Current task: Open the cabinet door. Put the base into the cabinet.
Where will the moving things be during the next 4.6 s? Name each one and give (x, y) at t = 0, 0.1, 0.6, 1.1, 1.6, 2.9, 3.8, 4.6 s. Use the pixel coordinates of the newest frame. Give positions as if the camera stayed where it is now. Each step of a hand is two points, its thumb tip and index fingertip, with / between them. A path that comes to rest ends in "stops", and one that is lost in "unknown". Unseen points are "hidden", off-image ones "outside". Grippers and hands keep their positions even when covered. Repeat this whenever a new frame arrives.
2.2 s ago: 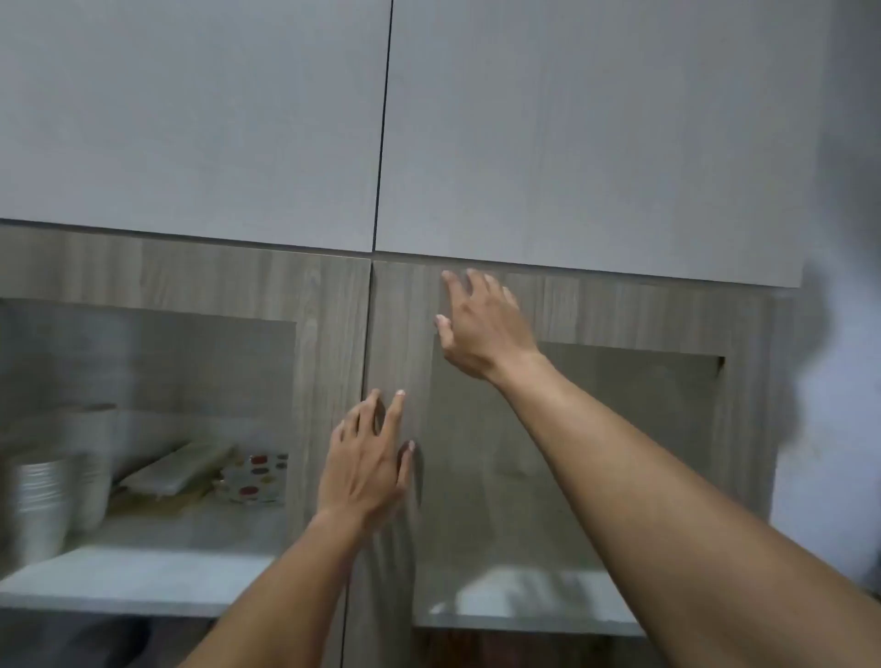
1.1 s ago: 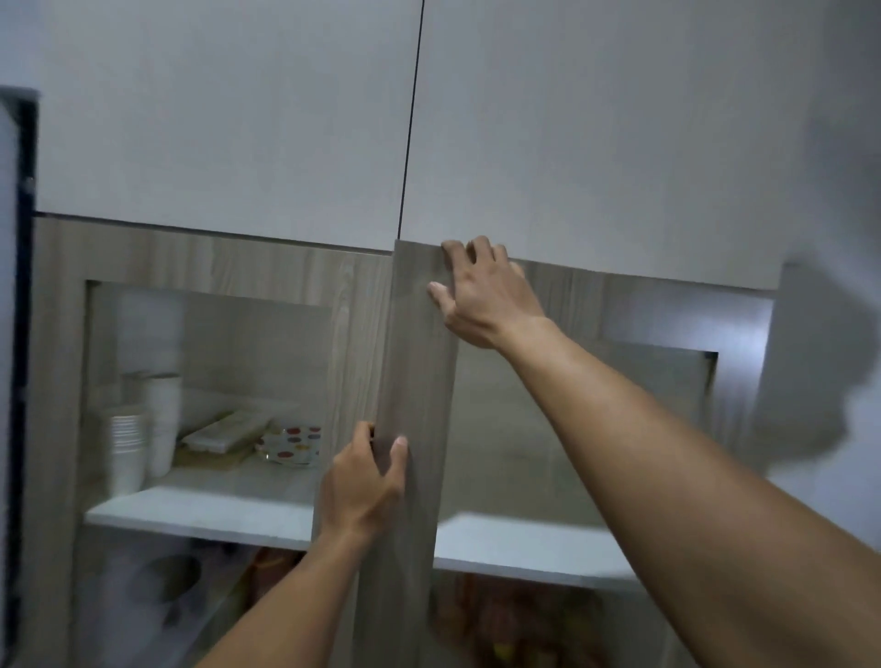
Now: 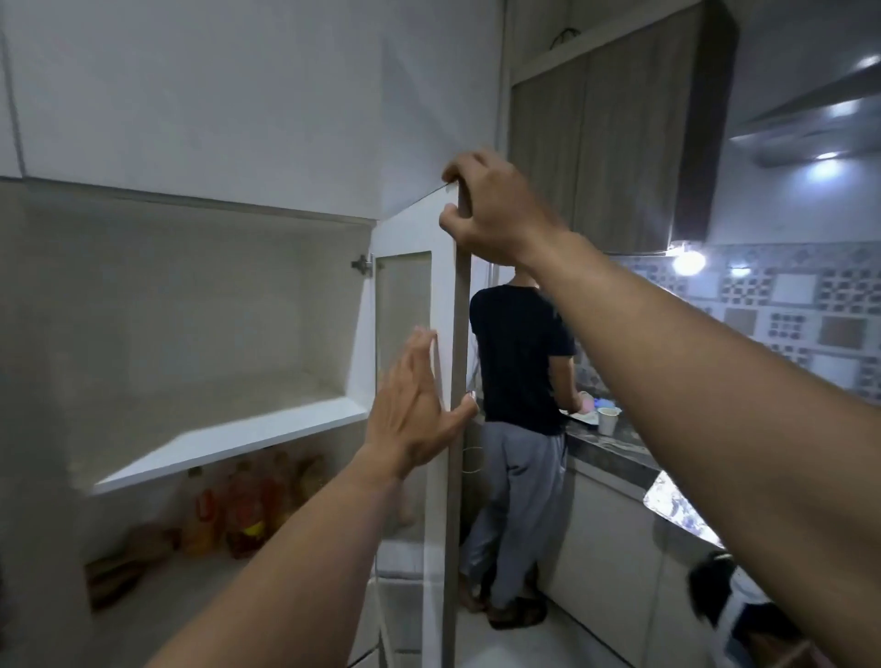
glass-panel cabinet door: (410, 455) (429, 454) (473, 439) (486, 427) (445, 472) stops
left hand: (474, 392)/(436, 331) (517, 390)/(469, 314) (619, 370)/(573, 306) (638, 357)/(591, 303) (609, 339)/(580, 302) outside unknown
right hand: (447, 209)/(448, 185) (491, 213)/(491, 187) (611, 245)/(601, 200) (628, 249)/(616, 208) (610, 247)/(596, 211) outside outside outside

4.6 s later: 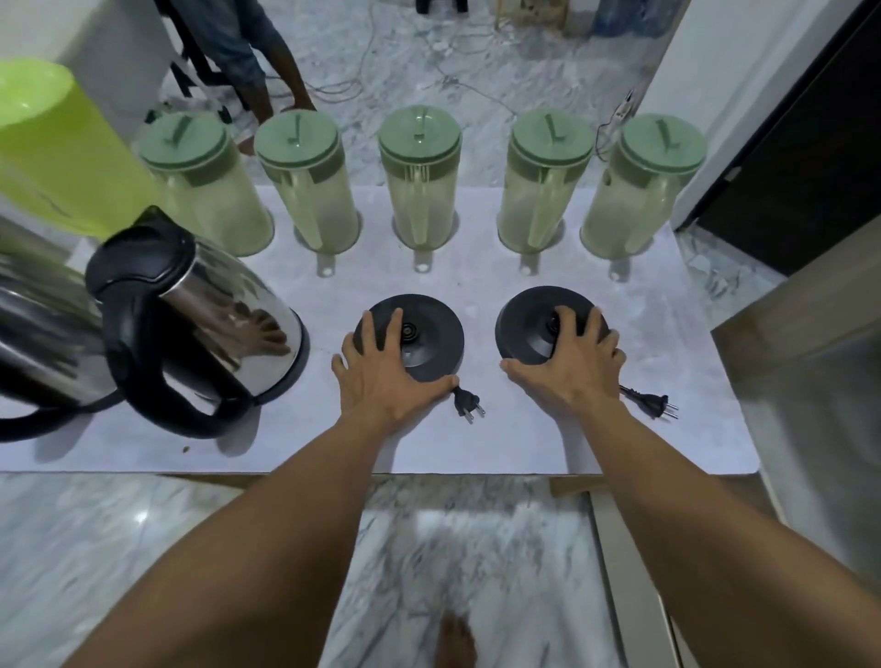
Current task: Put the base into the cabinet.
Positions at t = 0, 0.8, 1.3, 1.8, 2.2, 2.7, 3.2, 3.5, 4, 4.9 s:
round black kettle base: (410, 339) (411, 339) (416, 331) (447, 305) (573, 345) hidden hidden hidden hidden hidden
round black kettle base: (551, 331) (548, 329) (556, 324) (640, 336) outside hidden hidden hidden hidden hidden
left hand: (458, 377)/(396, 310) (457, 377)/(402, 321) (459, 374)/(407, 314) (492, 374)/(439, 278) (622, 506)/(584, 287) unknown
right hand: (505, 363)/(559, 317) (506, 365)/(554, 315) (515, 365)/(562, 309) (576, 383)/(653, 323) (803, 627)/outside unknown

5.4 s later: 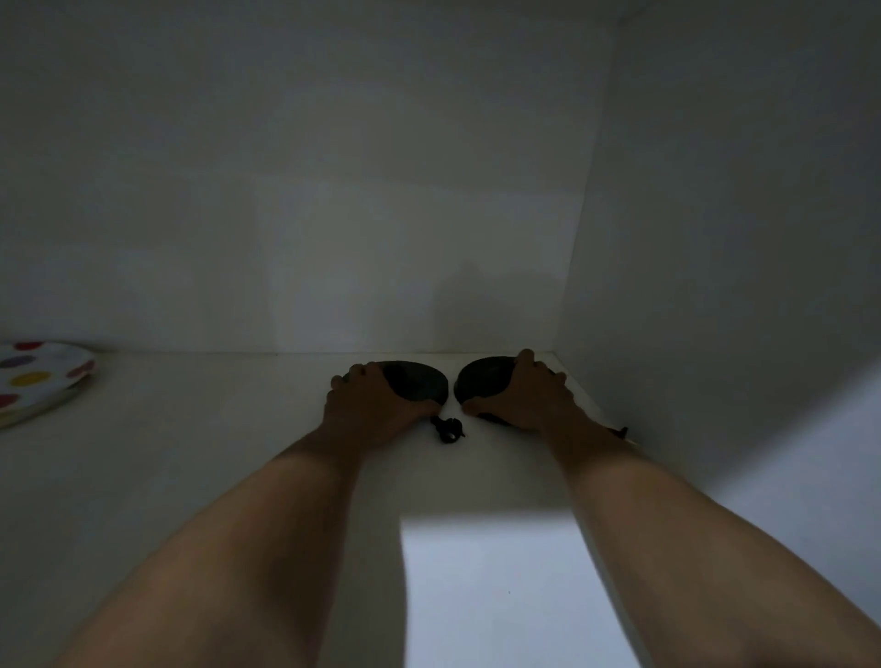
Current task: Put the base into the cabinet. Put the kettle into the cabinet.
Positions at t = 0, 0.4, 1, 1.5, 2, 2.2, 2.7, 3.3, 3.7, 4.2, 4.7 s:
round black kettle base: (396, 386) (398, 378) (399, 375) (399, 406) stops
round black kettle base: (504, 387) (503, 384) (502, 378) (519, 415) stops
left hand: (438, 407)/(384, 370) (443, 396)/(406, 361) (444, 390)/(380, 348) (433, 393)/(377, 337) unknown
right hand: (457, 408)/(524, 352) (460, 401)/(512, 365) (465, 381)/(521, 357) (518, 377)/(568, 343) unknown

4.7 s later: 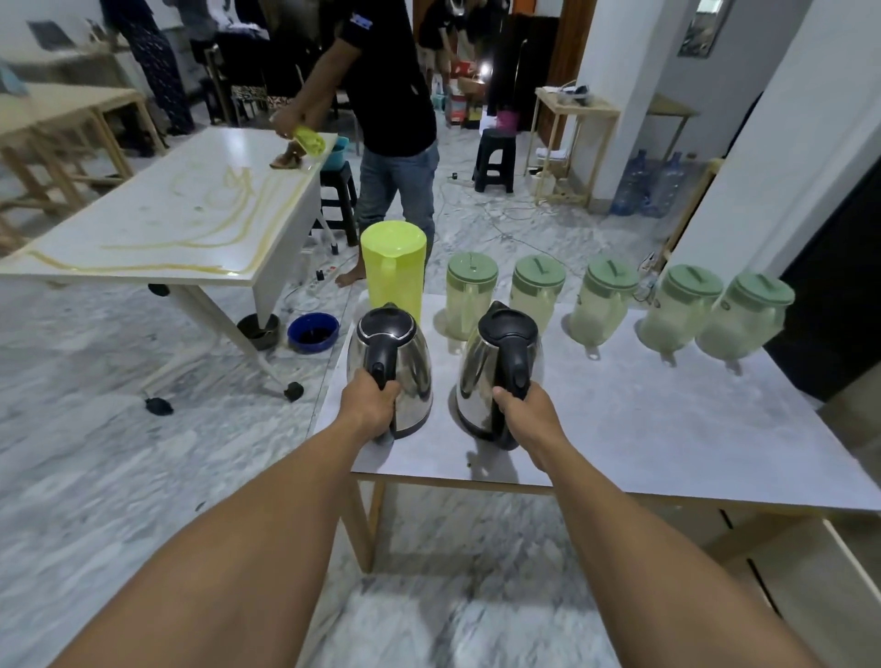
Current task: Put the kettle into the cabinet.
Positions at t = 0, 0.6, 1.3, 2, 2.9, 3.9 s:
steel kettle with silver-rimmed lid: (390, 369) (426, 329) outside hidden hidden hidden
steel kettle with black lid: (498, 372) (568, 355) outside hidden hidden hidden
left hand: (391, 382)/(379, 384) (424, 329)/(412, 330) outside/(842, 265) unknown
right hand: (499, 387)/(504, 384) (564, 363)/(571, 356) outside unknown

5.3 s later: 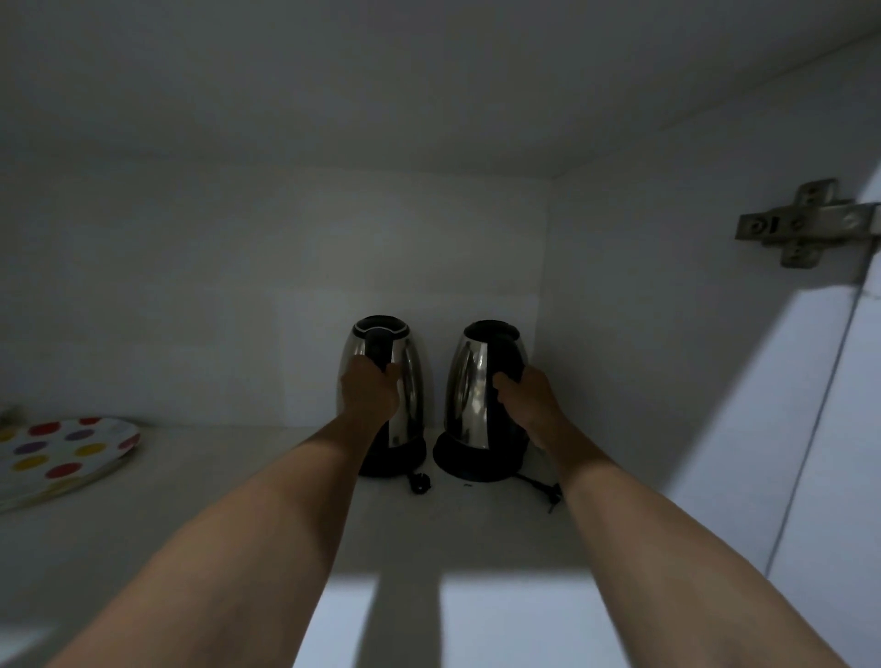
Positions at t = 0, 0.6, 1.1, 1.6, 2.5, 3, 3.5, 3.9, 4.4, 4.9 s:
left hand: (392, 364)/(375, 371) (386, 363)/(364, 369) (390, 361)/(371, 368) (396, 358)/(372, 361) (399, 357)/(376, 360) (389, 355)/(367, 365) (389, 362)/(367, 369) (407, 351)/(383, 366) (408, 358)/(364, 358) (376, 401)/(340, 376)
right hand: (494, 375)/(494, 385) (510, 376)/(510, 384) (488, 375)/(489, 379) (497, 382)/(498, 390) (496, 382)/(497, 388) (499, 378)/(501, 385) (500, 378)/(504, 383) (498, 380)/(500, 387) (494, 388)/(523, 372) (465, 408)/(492, 366)

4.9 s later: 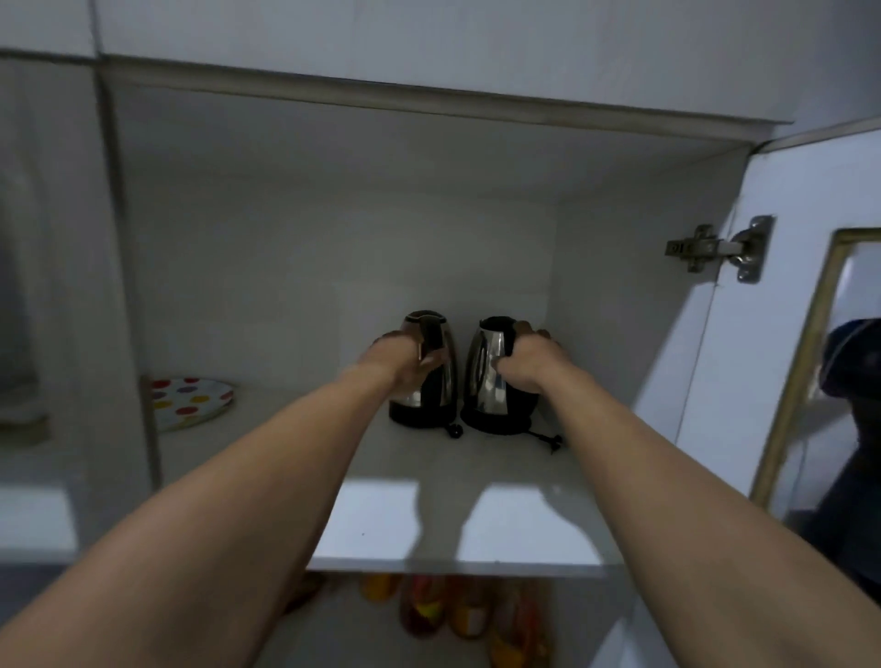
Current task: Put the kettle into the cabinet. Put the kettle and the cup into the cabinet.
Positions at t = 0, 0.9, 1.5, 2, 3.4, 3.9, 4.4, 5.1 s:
left hand: (442, 350)/(414, 337) outside unknown
right hand: (497, 359)/(515, 336) outside unknown

